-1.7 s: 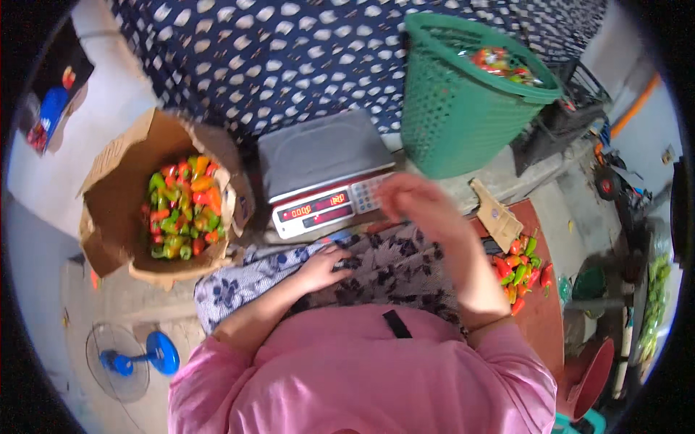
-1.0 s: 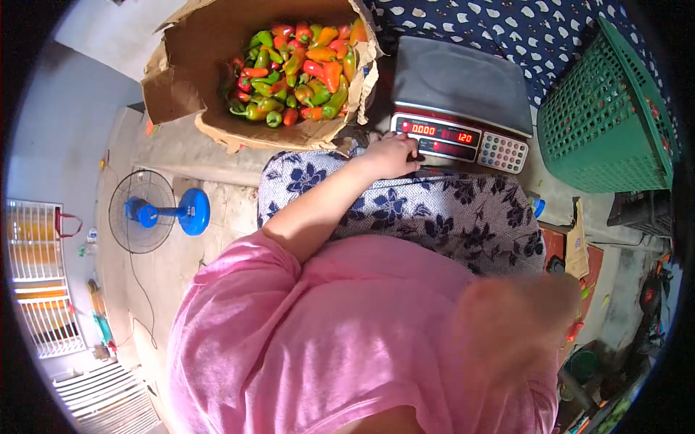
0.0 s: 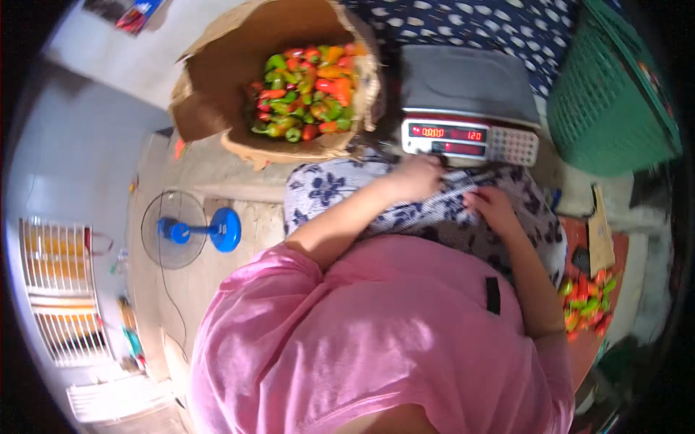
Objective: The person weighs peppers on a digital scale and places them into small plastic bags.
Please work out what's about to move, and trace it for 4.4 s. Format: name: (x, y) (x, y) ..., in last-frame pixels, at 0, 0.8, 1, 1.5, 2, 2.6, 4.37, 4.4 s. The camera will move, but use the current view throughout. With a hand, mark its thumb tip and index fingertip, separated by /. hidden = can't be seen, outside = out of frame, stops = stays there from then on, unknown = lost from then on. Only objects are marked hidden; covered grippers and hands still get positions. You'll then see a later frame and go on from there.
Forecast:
plump orange pepper: hidden hidden hidden hidden (339, 13) (470, 86) stops
yellow-green pepper: hidden hidden hidden hidden (378, 55) (463, 72) (450, 75) (450, 75)
left hand: (437, 190)/(437, 177) (335, 70)/(313, 64) (344, 75)/(318, 74) (332, 85)/(315, 81) (309, 13)/(367, 17) (468, 104)/(472, 67) (323, 101)/(314, 92) (320, 99)/(308, 94)
right hand: (467, 200)/(464, 202) (453, 229)/(447, 237) (453, 229)/(448, 235) (447, 229)/(442, 234) (441, 228)/(436, 228) (434, 230)/(430, 233) (448, 225)/(431, 237) (445, 227)/(428, 237)

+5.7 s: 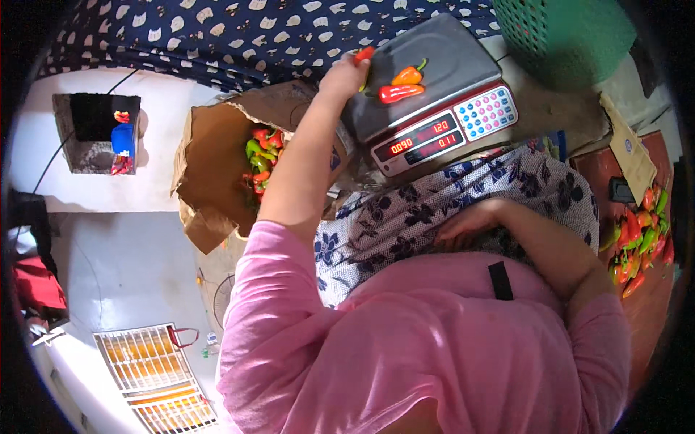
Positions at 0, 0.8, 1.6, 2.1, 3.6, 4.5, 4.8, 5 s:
yellow-green pepper: (363, 85) hidden (384, 67) stops
small red pepper: (364, 54) hidden (390, 77) stops
long orange pepper: hidden hidden hidden hidden hidden (265, 145) (245, 151) (289, 78)
left hand: (371, 62)/(354, 64) (399, 37)/(390, 33) (456, 209)/(455, 189) (461, 213)/(460, 186) (304, 161)/(312, 153) (258, 138)/(253, 141) (208, 154)/(217, 150) (245, 97)/(263, 99)
right hand: (440, 239)/(435, 246) (443, 240)/(436, 252) (451, 227)/(446, 242) (446, 227)/(441, 245) (449, 232)/(445, 244) (453, 234)/(445, 249) (449, 241)/(437, 251) (447, 238)/(437, 247)

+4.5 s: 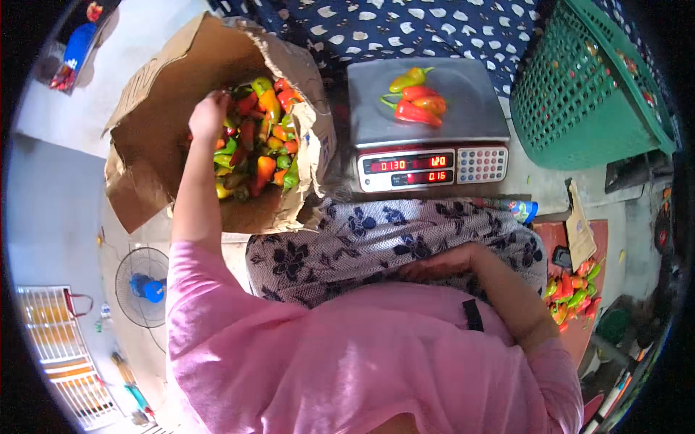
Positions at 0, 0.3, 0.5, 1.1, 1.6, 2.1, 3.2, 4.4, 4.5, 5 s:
long orange pepper: (228, 109) (228, 109) (349, 47) (421, 84) (421, 84) (421, 84) (421, 84) (421, 84) (421, 84) hidden
small clear plastic bag: hidden hidden hidden hidden hidden hidden (385, 197) (472, 197) (476, 198) (482, 218)
left hand: (226, 97)/(217, 99) (180, 93)/(193, 92) (293, 38)/(314, 52) (401, 156)/(397, 134) (409, 233)/(411, 224) (410, 236)/(406, 231) (375, 201)/(372, 197) (553, 379)/(550, 369) (514, 270)/(510, 267) (451, 233)/(449, 236)
right hand: (418, 265)/(401, 276) (414, 271)/(395, 277) (414, 269)/(395, 273) (405, 260)/(390, 272) (414, 255)/(398, 267) (413, 256)/(396, 268) (424, 251)/(419, 258) (482, 169)/(473, 163) (484, 170)/(476, 165) (497, 166)/(486, 162)

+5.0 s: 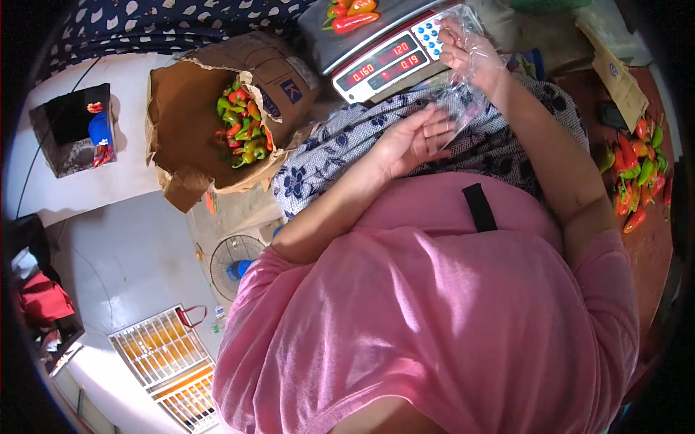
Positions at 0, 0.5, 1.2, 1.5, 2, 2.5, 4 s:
small clear plastic bag: (465, 81) (462, 73) (479, 74) (452, 82) (445, 119) (440, 110) (450, 135)
left hand: (429, 107)/(439, 114) (416, 104)/(422, 106) (408, 96)/(412, 106) (392, 90)/(394, 94) (404, 94)/(402, 83) (401, 99)/(398, 86) (404, 96)/(399, 104)
right hand: (451, 23)/(438, 26) (464, 7)/(455, 19) (466, 1)/(461, 14) (439, 71)/(421, 87) (409, 103)/(404, 96) (410, 73)/(406, 74) (400, 99)/(409, 92)

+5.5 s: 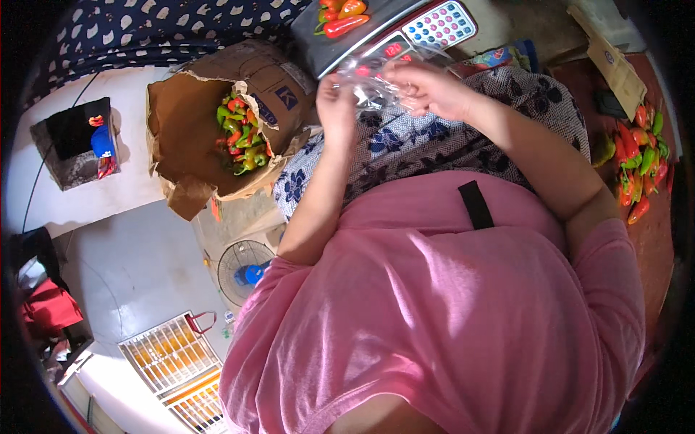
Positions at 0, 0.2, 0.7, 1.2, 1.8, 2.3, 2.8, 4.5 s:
long red pepper: (344, 26) (344, 26) (344, 26) (344, 26) (344, 26) (344, 26) (339, 28) (425, 69)
small clear plastic bag: (375, 85) (367, 91) (383, 77) (376, 91) (367, 93) (362, 100) (398, 36) (423, 75)
left hand: (349, 82)/(347, 80) (347, 89)/(341, 87) (362, 85)/(360, 74) (357, 89)/(354, 82) (343, 79)/(337, 78) (348, 94)/(336, 81) (337, 36)/(321, 22) (389, 79)/(400, 80)
right hand: (390, 78)/(387, 83) (381, 114)/(378, 88) (391, 86)/(385, 77) (386, 91)/(378, 80) (379, 96)/(377, 90) (401, 97)/(385, 99) (445, 35)/(418, 19) (380, 111)/(368, 96)

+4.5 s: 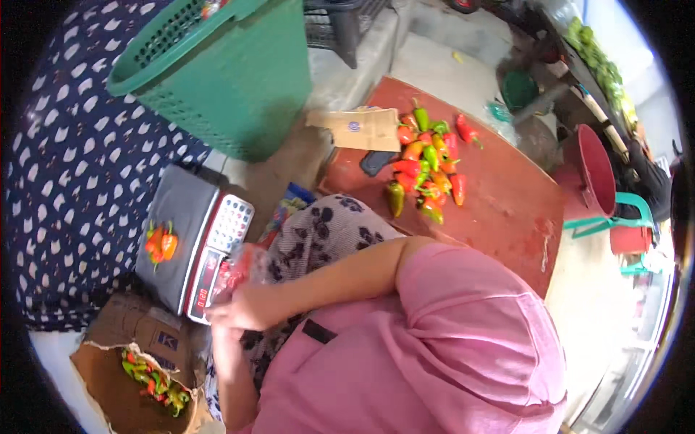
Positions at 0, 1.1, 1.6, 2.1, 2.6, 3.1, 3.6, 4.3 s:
long red pepper: (236, 271) (223, 222) (209, 201) hidden hidden hidden (228, 375) (254, 331)
long orange pepper: (156, 241) (160, 233) (157, 187) (309, 249) (280, 289) (249, 332) (248, 328) (246, 323)
small clear plastic bag: (239, 273) (219, 219) (200, 193) (314, 246) (272, 289) (228, 335) (206, 326) (242, 314)
left hand: (221, 291)/(229, 285) (164, 244)/(148, 238) (158, 219)/(131, 208) (273, 267)/(267, 240) (303, 318)/(294, 294) (228, 311)/(222, 299) (221, 309)/(217, 296) (164, 266)/(158, 260)
right hand: (230, 321)/(216, 315) (231, 188)/(200, 189) (213, 180)/(174, 155) (248, 293)/(233, 276) (282, 349)/(241, 339) (215, 341)/(165, 349) (183, 350)/(141, 354) (250, 282)/(217, 272)

